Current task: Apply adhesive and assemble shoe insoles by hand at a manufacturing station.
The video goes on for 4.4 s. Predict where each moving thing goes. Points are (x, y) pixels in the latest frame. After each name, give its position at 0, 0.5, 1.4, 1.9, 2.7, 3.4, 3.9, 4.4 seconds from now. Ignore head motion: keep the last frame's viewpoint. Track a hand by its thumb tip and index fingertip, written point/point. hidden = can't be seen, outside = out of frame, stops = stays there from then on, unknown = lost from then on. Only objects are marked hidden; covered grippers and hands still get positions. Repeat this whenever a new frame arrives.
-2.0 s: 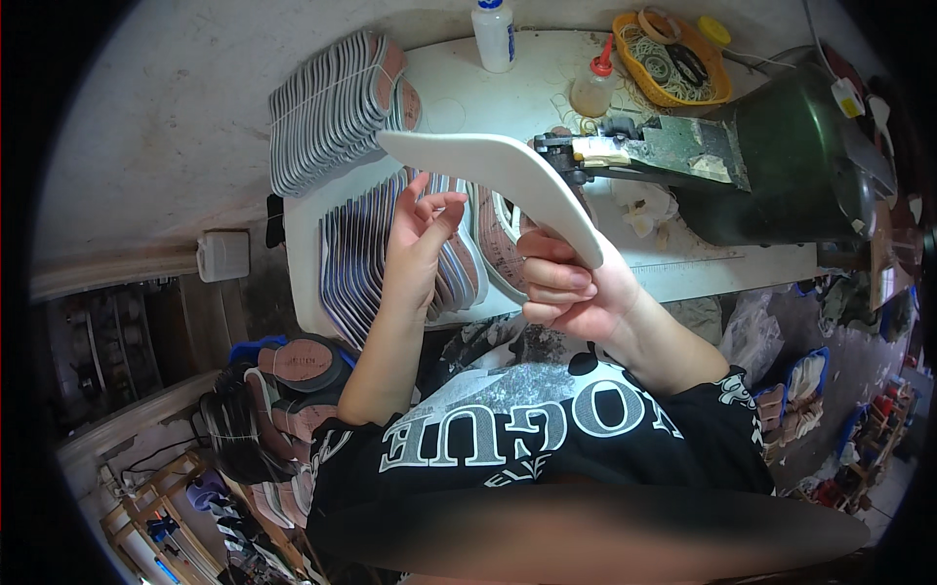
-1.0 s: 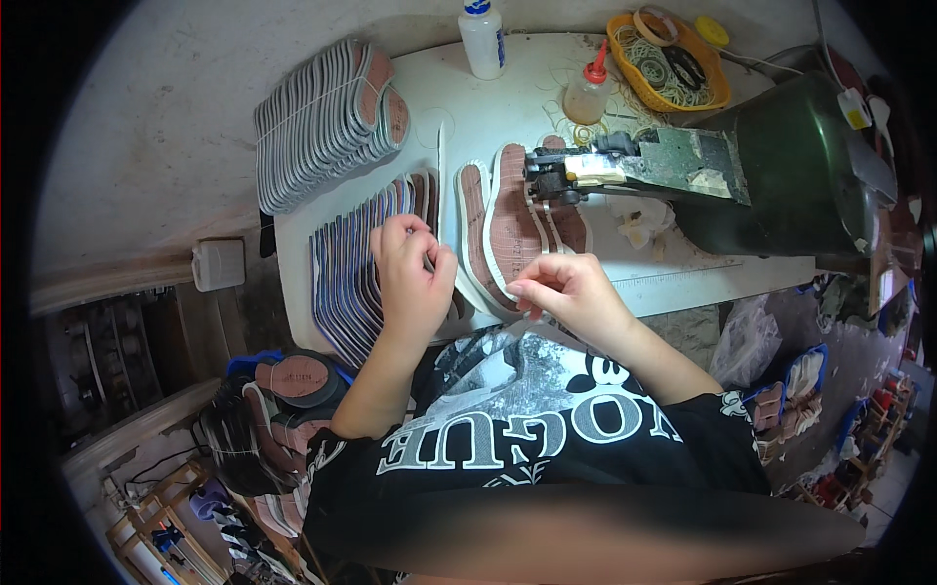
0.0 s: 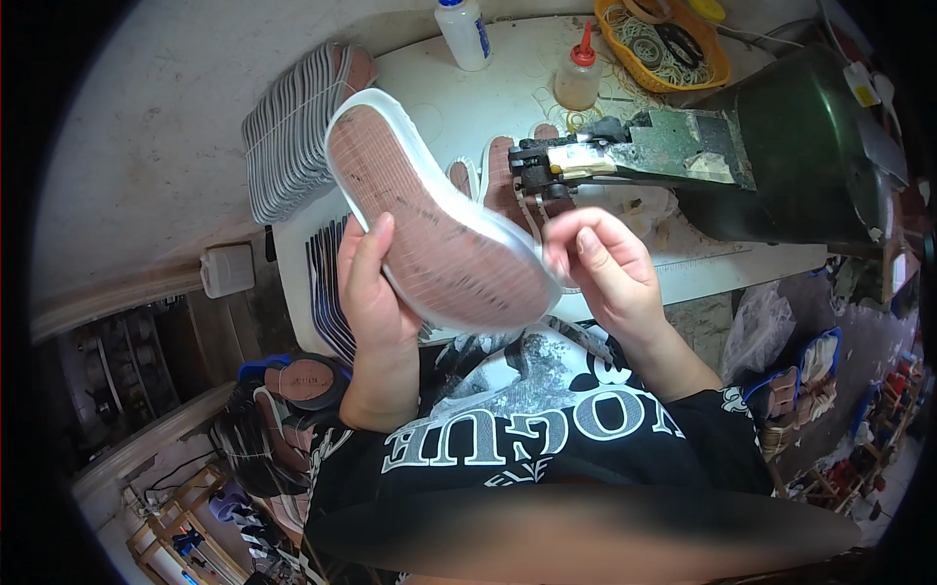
pink insole with white edging: (432, 234) (413, 239) (537, 241) (504, 203) (563, 177) (537, 151) (520, 153) (490, 217)
left hand: (372, 222)/(390, 186) (361, 241)/(375, 200) (524, 232)/(537, 210) (514, 217)/(507, 186) (562, 111)/(548, 109) (543, 166)/(556, 115) (536, 147)/(518, 122) (541, 166)/(499, 171)
right hand: (590, 233)/(553, 212) (622, 223)/(607, 260) (600, 253)/(499, 234) (536, 250)/(533, 254) (591, 256)/(568, 241) (563, 194)/(531, 197) (575, 176)/(534, 183) (582, 166)/(552, 180)

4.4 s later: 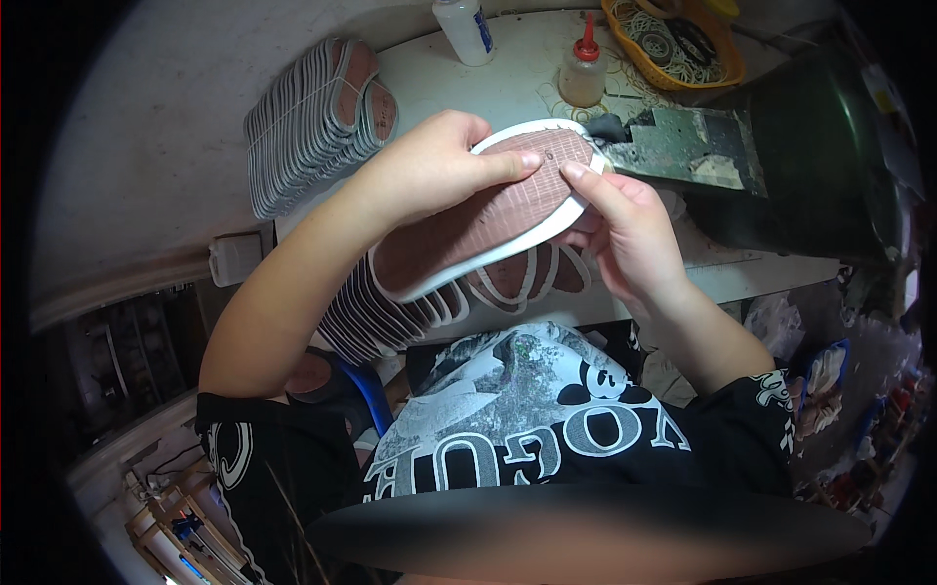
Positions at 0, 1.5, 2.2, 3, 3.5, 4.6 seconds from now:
pink insole with white edging: (483, 216) (550, 143) (521, 157) (588, 218) (511, 187) (494, 195)
left hand: (537, 165)/(496, 168) (542, 102)/(556, 43) (543, 143)/(501, 133) (561, 135)/(513, 187) (496, 96)/(514, 112) (482, 158)/(476, 152)
right hand: (579, 166)/(548, 179) (558, 192)/(530, 196) (585, 155)/(544, 175) (625, 268)/(599, 257) (538, 232)/(518, 216) (555, 294)/(583, 296)

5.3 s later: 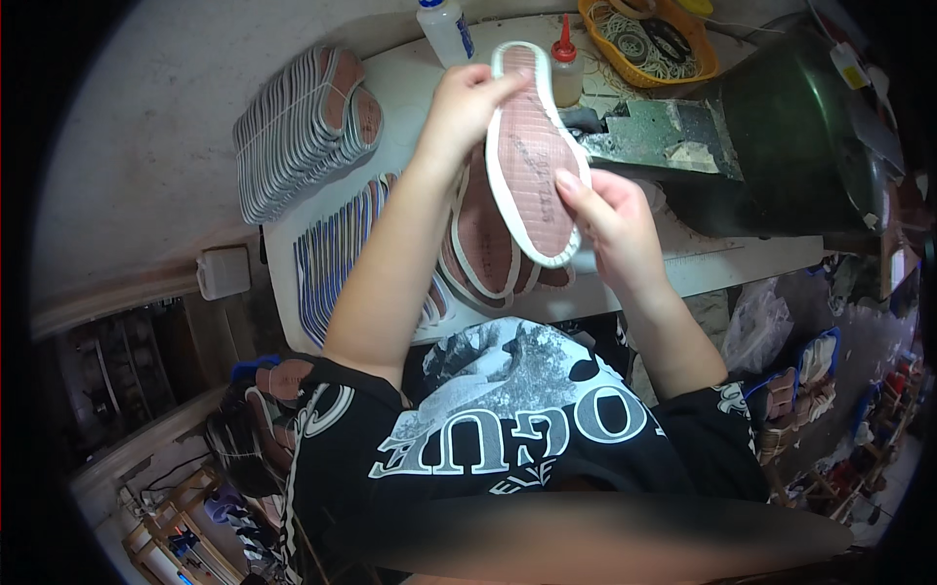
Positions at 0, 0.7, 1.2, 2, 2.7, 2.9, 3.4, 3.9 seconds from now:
pink insole with white edging: (534, 161) (428, 169) (408, 193) (399, 175) (410, 187) (412, 207) (450, 263) (456, 301)
left hand: (520, 78)/(513, 83) (392, 152)/(381, 137) (332, 200)/(403, 141) (401, 193)/(429, 130) (406, 181)/(430, 149) (387, 190)/(404, 155) (439, 249)/(360, 208) (427, 330)/(464, 248)
right hand: (565, 183)/(546, 193) (558, 198)/(511, 201) (508, 261)/(500, 234) (476, 304)/(483, 290) (476, 291)/(486, 283) (478, 283)/(481, 275) (521, 227)/(499, 207) (499, 316)/(483, 281)

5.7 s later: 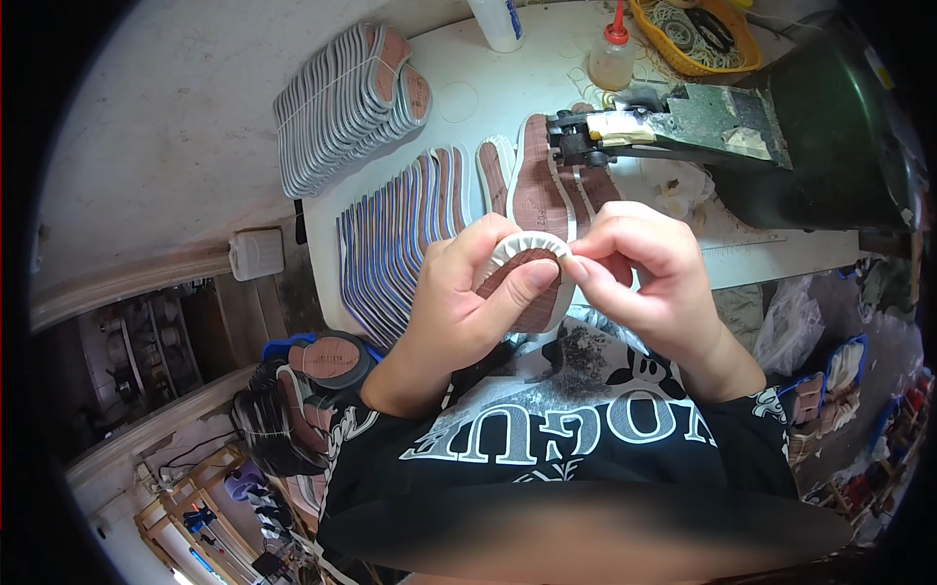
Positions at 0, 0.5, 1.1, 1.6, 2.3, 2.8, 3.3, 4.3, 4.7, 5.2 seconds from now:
pink insole with white edging: (530, 285) (531, 287) (546, 264) (533, 177) (564, 227) (478, 279) (518, 221) stops
pink insole with white edging: hidden hidden hidden hidden hidden hidden (459, 190) (558, 226) (548, 179) (586, 157)
left hand: (551, 270)/(541, 259) (529, 272)/(533, 264) (542, 228)/(553, 230) (551, 131)/(555, 145) (478, 216)/(488, 226) (509, 256)/(488, 232) (486, 245)/(483, 231) (552, 204)/(560, 169) (577, 195)/(542, 148) (583, 104)/(546, 83)
right hand: (577, 272)/(568, 265) (562, 272)/(571, 260) (587, 238)/(592, 241) (583, 184)/(552, 214) (568, 262)/(561, 238) (496, 262)/(458, 260) (503, 249)/(492, 223) (584, 234)/(533, 213) (585, 218)/(577, 216) (619, 216)/(597, 203)

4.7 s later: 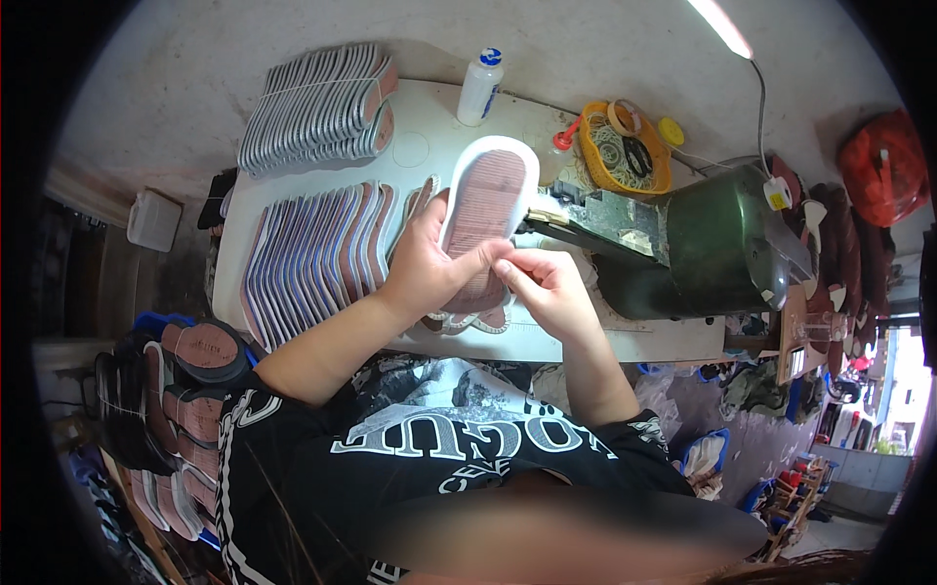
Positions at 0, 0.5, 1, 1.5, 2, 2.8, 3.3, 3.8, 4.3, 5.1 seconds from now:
pink insole with white edging: (480, 231) (506, 227) (519, 219) (506, 218) (499, 205) (468, 254) (514, 255) (512, 240) (515, 212) (512, 222)
left hand: (504, 246)/(486, 205) (521, 185)/(497, 161) (539, 174)/(513, 161) (534, 198)/(558, 158) (521, 190)/(496, 167) (523, 213)/(487, 225) (540, 227)/(505, 246) (526, 196)/(497, 216) (508, 155)/(452, 158) (537, 209)/(519, 182)
right hand: (498, 270)/(489, 269) (525, 275)/(508, 263) (520, 277)/(498, 271) (530, 236)/(504, 232) (536, 223)/(506, 218) (553, 218)/(528, 224) (541, 244)/(523, 243) (513, 325)/(495, 327) (534, 254)/(516, 250) (545, 242)/(515, 235)

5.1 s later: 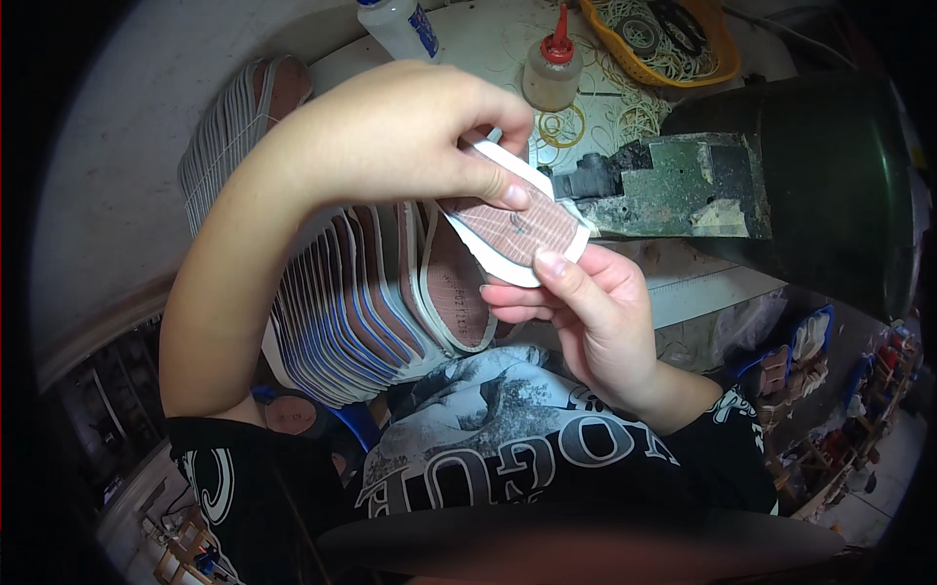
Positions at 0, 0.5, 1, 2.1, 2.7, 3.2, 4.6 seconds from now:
pink insole with white edging: (505, 212) (453, 249) (520, 289) (430, 248) (470, 238) stops
pink insole with white edging: hidden hidden hidden hidden (383, 250) (377, 246) (471, 233)
left hand: (523, 205)/(484, 161) (507, 204)/(462, 212) (519, 193)/(484, 253) (350, 204)/(390, 179) (366, 277)/(363, 252) (371, 275)/(361, 263) (464, 152)/(447, 119)
right hand: (553, 254)/(508, 246) (569, 214)/(520, 224) (575, 214)/(536, 230) (465, 336)/(463, 291) (419, 315)/(419, 289) (408, 307)/(404, 278) (519, 329)/(496, 292)

